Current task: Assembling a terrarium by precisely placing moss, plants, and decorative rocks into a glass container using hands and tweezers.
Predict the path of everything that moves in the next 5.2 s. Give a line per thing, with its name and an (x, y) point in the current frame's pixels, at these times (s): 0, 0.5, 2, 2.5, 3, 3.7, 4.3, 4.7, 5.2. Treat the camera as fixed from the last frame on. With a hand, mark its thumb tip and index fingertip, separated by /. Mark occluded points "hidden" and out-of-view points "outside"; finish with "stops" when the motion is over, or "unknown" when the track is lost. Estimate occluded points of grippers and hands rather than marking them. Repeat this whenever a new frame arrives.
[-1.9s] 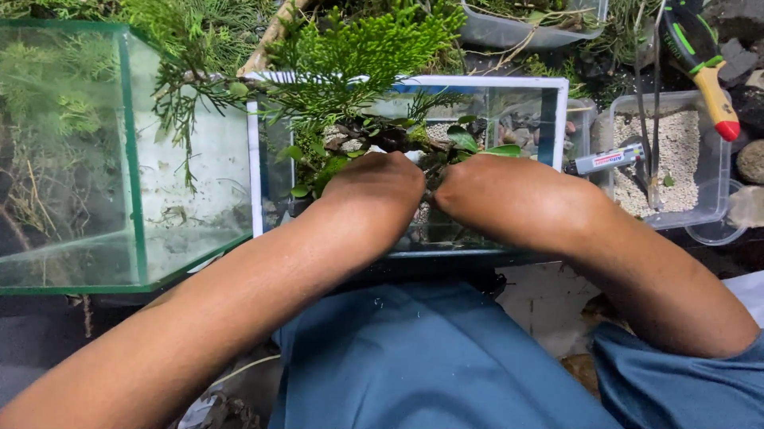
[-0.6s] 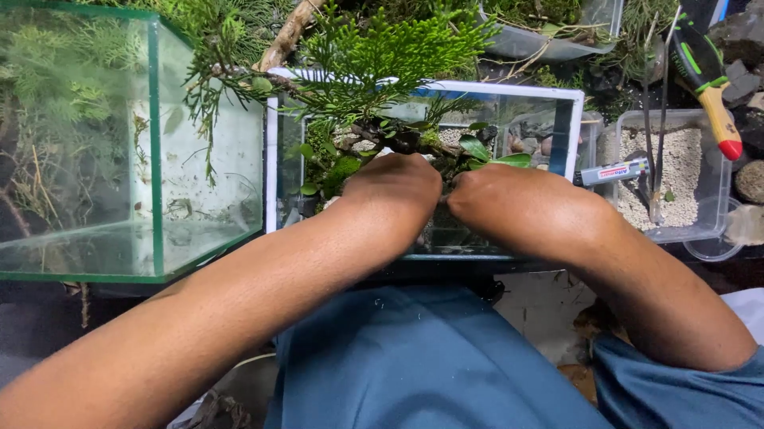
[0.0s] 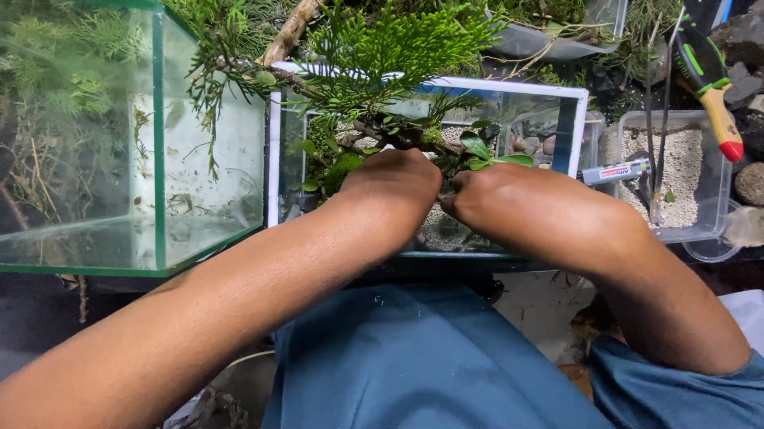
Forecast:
left hand: (400, 213)/(399, 187) (413, 215)/(414, 225) (383, 178)/(359, 172) (392, 198)/(400, 176) (354, 206)/(365, 206) (308, 223)/(323, 227) (329, 229)/(339, 227) (336, 225)/(338, 223) (340, 213)/(347, 210)
right hand: (488, 210)/(489, 225) (556, 231)/(518, 209) unknown

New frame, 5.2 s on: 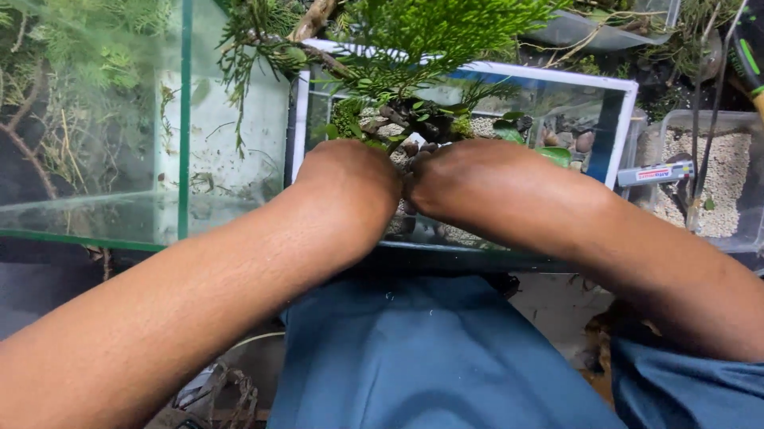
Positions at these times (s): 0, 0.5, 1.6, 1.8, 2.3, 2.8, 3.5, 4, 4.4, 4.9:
left hand: (363, 199)/(370, 196) (365, 208)/(379, 193) (366, 187)/(371, 197) (365, 184)/(372, 194) (367, 186)/(375, 191) (366, 201)/(382, 194) (368, 194)/(397, 181) (372, 193)/(395, 176) (371, 190)/(393, 175) (371, 185)/(380, 193)
right hand: (448, 206)/(442, 211) (444, 190)/(426, 197) (453, 173)/(442, 190) (456, 173)/(444, 190) (458, 179)/(436, 190) (436, 180)/(415, 181) (434, 180)/(407, 181) (448, 182)/(395, 171) (446, 185)/(407, 174) (625, 208)/(606, 166)

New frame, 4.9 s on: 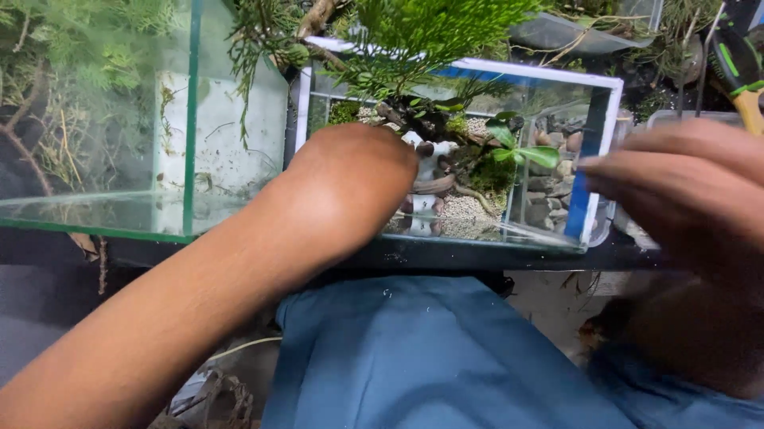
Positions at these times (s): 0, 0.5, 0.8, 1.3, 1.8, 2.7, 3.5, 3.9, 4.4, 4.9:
left hand: (365, 188)/(373, 196) (416, 212)/(391, 215) (404, 206)/(376, 207) (379, 193)/(378, 169) (402, 238)/(416, 203) (410, 297)/(422, 281) (383, 286)/(390, 279) (373, 276)/(380, 257) (366, 282)/(370, 253) (367, 276)/(374, 255)
right hand: (606, 206)/(587, 167) (710, 178)/(750, 170) (711, 163)/outside (672, 160)/(707, 125) (651, 155)/(692, 131) (647, 138)/(694, 87) (678, 134)/(697, 113) (629, 136)/(635, 105) (625, 136)/(639, 116) (608, 198)/(604, 168)

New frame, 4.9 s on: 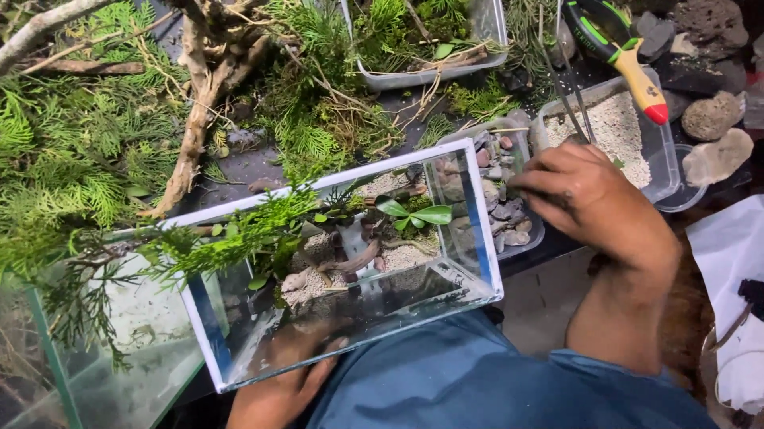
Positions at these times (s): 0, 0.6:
right hand: (526, 205)/(511, 180) (508, 79)/(501, 50)

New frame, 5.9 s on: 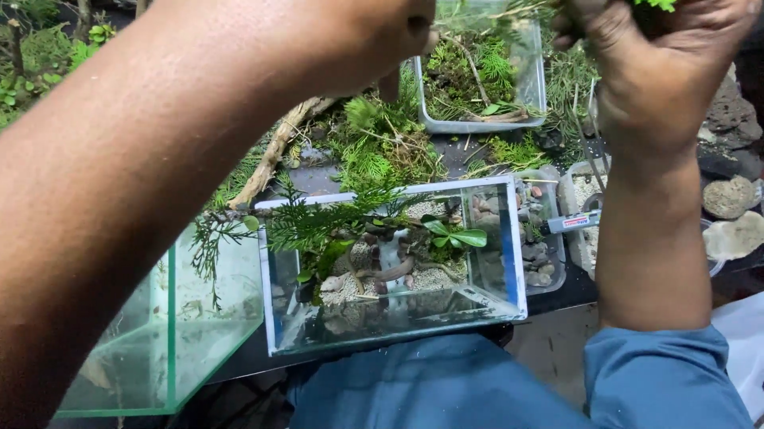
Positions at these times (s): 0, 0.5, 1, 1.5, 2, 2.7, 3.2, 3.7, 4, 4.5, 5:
small green conifer sprig: hidden (668, 21) (562, 159) (575, 166) (594, 175) (569, 193) (522, 201) (474, 193) (467, 194) hidden hidden

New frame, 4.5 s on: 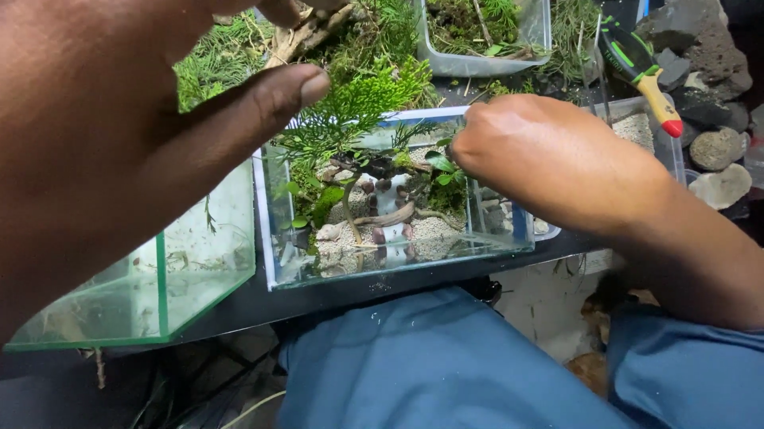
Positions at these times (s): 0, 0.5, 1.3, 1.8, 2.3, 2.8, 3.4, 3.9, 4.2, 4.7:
small green conifer sprig: hidden hidden hidden (495, 153) (490, 142) (491, 140) (505, 139) (507, 143) (504, 142) (501, 143)
right hand: (504, 145)/(506, 177) (499, 168)/(496, 183) (481, 163)/(484, 166) (510, 137)/(503, 132) (519, 127)/(514, 124) (517, 125)/(509, 118) (532, 121)/(523, 94) (529, 122)/(521, 89) (534, 123)/(527, 98) (599, 114)/(600, 104)

